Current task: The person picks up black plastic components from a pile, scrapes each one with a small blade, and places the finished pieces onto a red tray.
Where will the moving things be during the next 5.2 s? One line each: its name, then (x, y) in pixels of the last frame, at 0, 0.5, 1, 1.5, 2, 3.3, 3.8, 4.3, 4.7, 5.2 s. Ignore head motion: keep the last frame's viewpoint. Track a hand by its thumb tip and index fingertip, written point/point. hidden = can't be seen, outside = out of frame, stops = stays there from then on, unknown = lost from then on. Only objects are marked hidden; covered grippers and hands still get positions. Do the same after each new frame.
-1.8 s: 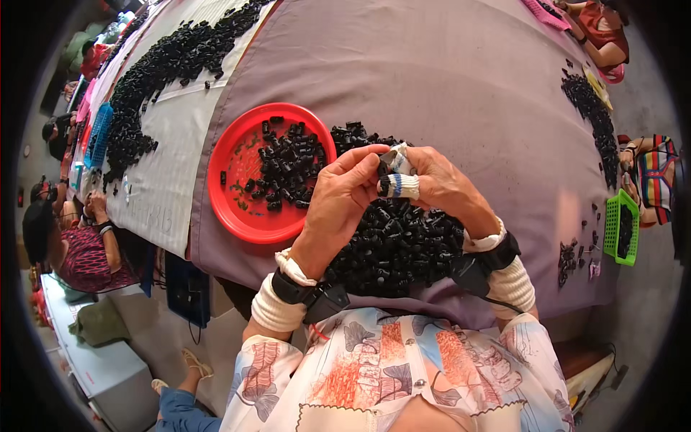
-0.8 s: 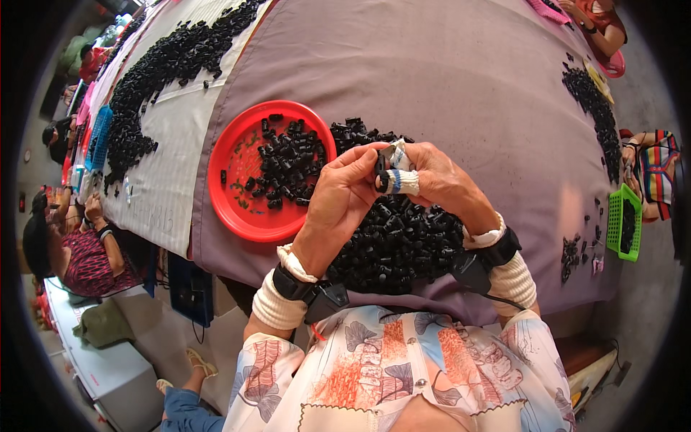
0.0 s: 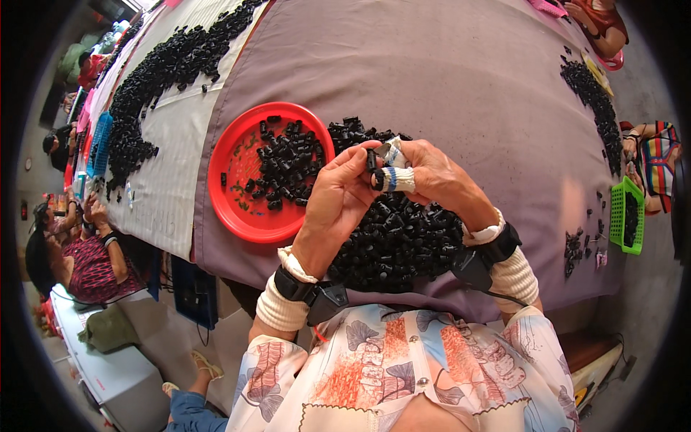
small metal blade: (383, 150) (433, 125) (461, 133) (430, 137) (375, 143) (375, 139) (370, 147) (374, 156) stops
black plastic component: hidden hidden hidden (402, 144) (355, 155) (357, 155) (364, 158) (368, 167) (366, 161) (370, 168)
left hand: (353, 149)/(373, 142) (329, 151)/(328, 140) (423, 159)/(423, 151) (390, 148)/(394, 142) (332, 140)/(353, 138) (343, 149)/(358, 136) (347, 150)/(361, 136) (355, 153)/(367, 143) (352, 153)/(366, 141) (358, 156)/(369, 144)
right hand: (381, 175)/(389, 179) (424, 145)/(428, 154) (451, 149)/(460, 160) (421, 157)/(431, 165) (369, 168)/(382, 171) (370, 165)/(383, 169) (376, 171)/(383, 173) (383, 180)/(386, 180) (373, 180)/(388, 176) (372, 186)/(394, 179)

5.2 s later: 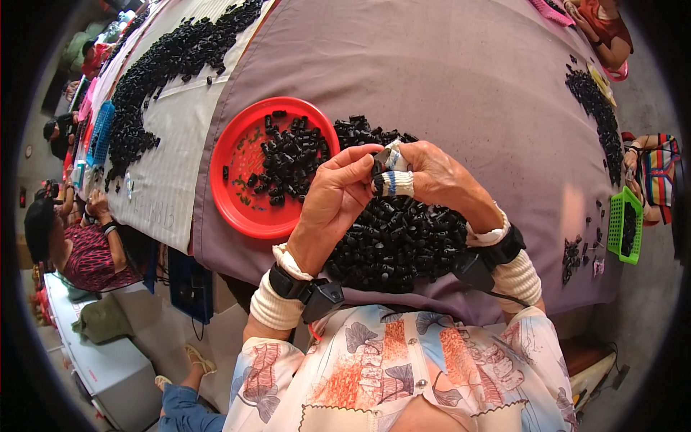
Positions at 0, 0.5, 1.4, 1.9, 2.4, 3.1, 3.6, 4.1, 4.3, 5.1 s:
small metal blade: (382, 156) (385, 156) (388, 150) (386, 154) (389, 149) (392, 139) (387, 145) (411, 127) (418, 132) (405, 142)
left hand: (365, 155)/(377, 144) (369, 153)/(382, 144) (364, 151)/(381, 139) (368, 153)/(382, 142) (372, 147)/(382, 136) (373, 147)/(380, 138) (362, 145)/(378, 138) (298, 145)/(300, 137) (351, 171)/(351, 164) (366, 156)/(373, 146)
right hand: (379, 186)/(400, 180) (383, 184)/(401, 183) (384, 178)/(399, 179) (382, 183)/(403, 179) (385, 180)/(397, 180) (383, 174)/(396, 171) (384, 176)/(390, 172) (427, 147)/(422, 159) (420, 150)/(429, 164) (400, 168)/(397, 164)

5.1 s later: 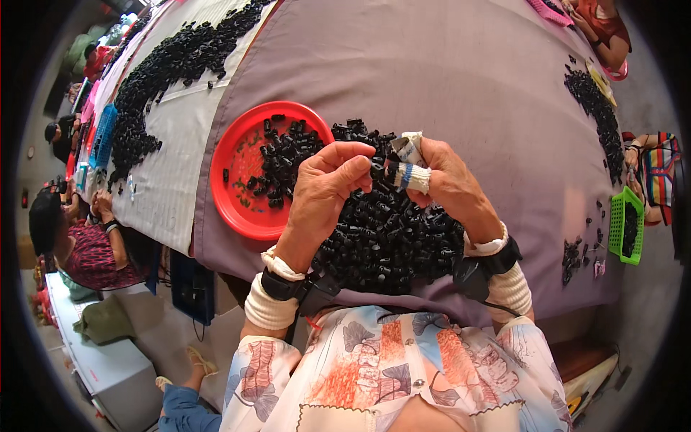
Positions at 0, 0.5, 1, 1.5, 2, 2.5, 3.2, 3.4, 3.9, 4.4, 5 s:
small metal blade: (399, 144) (401, 147) (402, 144) (396, 145) (387, 151) (384, 154) (387, 149) (387, 150) (387, 153) (393, 149) (388, 153)
left hand: (361, 158)/(368, 149) (364, 155)/(374, 147) (375, 158)/(379, 142) (358, 154)/(372, 138) (364, 155)/(382, 142) (366, 152)/(382, 143) (362, 150)/(381, 140) (364, 149)/(383, 141) (368, 150)/(385, 143) (361, 150)/(380, 142) (368, 151)/(385, 143)
right hand: (394, 170)/(392, 166) (402, 174)/(405, 178) (397, 171)/(400, 175) (393, 170)/(396, 167) (387, 178)/(398, 175) (389, 182)/(396, 178) (384, 178)/(399, 175) (384, 181)/(400, 174) (387, 180)/(401, 175) (391, 177)/(399, 180) (381, 187)/(406, 179)

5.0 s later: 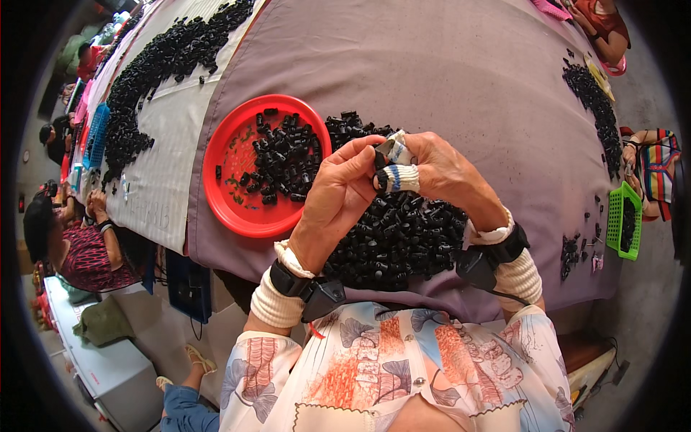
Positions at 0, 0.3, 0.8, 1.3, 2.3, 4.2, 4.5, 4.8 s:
right hand: (377, 182)/(402, 173) (377, 179)/(400, 171) (385, 178)/(397, 176) (378, 173)/(388, 173) (378, 180)/(397, 173) (375, 167)/(387, 173) (378, 173)/(390, 172) (374, 176)/(394, 174)

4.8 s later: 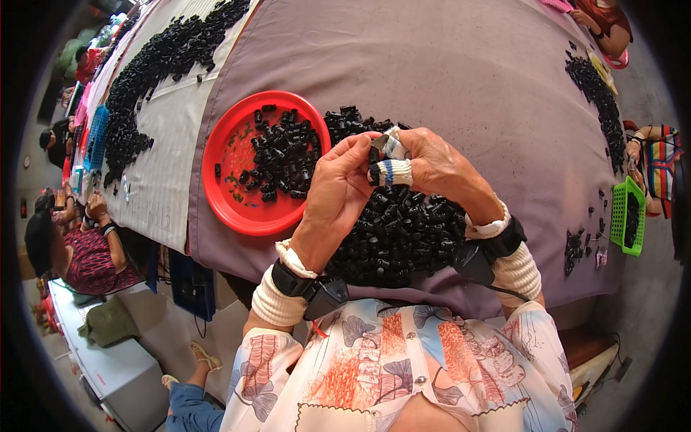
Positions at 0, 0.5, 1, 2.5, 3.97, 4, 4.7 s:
small metal blade: (380, 141) (379, 148) (385, 133) (420, 138) (389, 131) stops
left hand: (358, 135)/(377, 134) (361, 138)/(376, 138) (357, 136)/(370, 131) (370, 145)/(378, 142) (354, 143)/(365, 129) stops
right hand: (374, 172)/(394, 169) (378, 175)/(392, 170) (375, 158)/(389, 169) (418, 155)/(418, 160) (380, 156)/(384, 153) (381, 156)/(383, 152) (389, 155)/(394, 159)

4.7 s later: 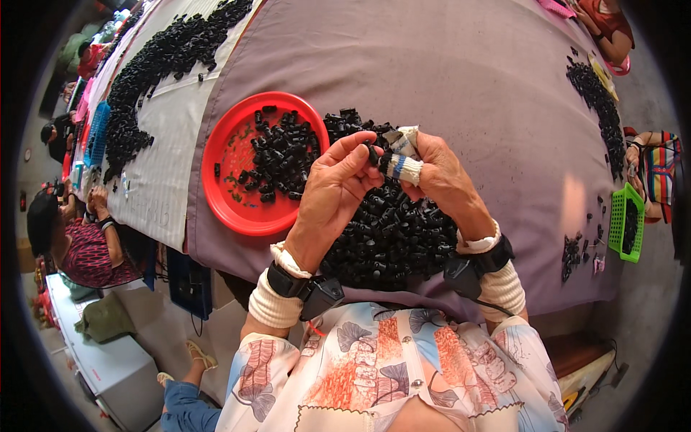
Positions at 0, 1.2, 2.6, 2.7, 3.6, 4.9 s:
small metal blade: (392, 136) (383, 147) (383, 142) (382, 140) (374, 149) (445, 129)
left hand: (356, 145)/(370, 132) (364, 143)/(378, 134) (360, 147)/(371, 136) (361, 148)/(369, 137) (353, 145)/(370, 138) (404, 161)/(406, 151)
right hand: (388, 158)/(392, 163) (386, 173)/(393, 171) (371, 174)/(386, 176) (371, 173)/(385, 174) (380, 175)/(387, 173) (439, 145)/(441, 149)

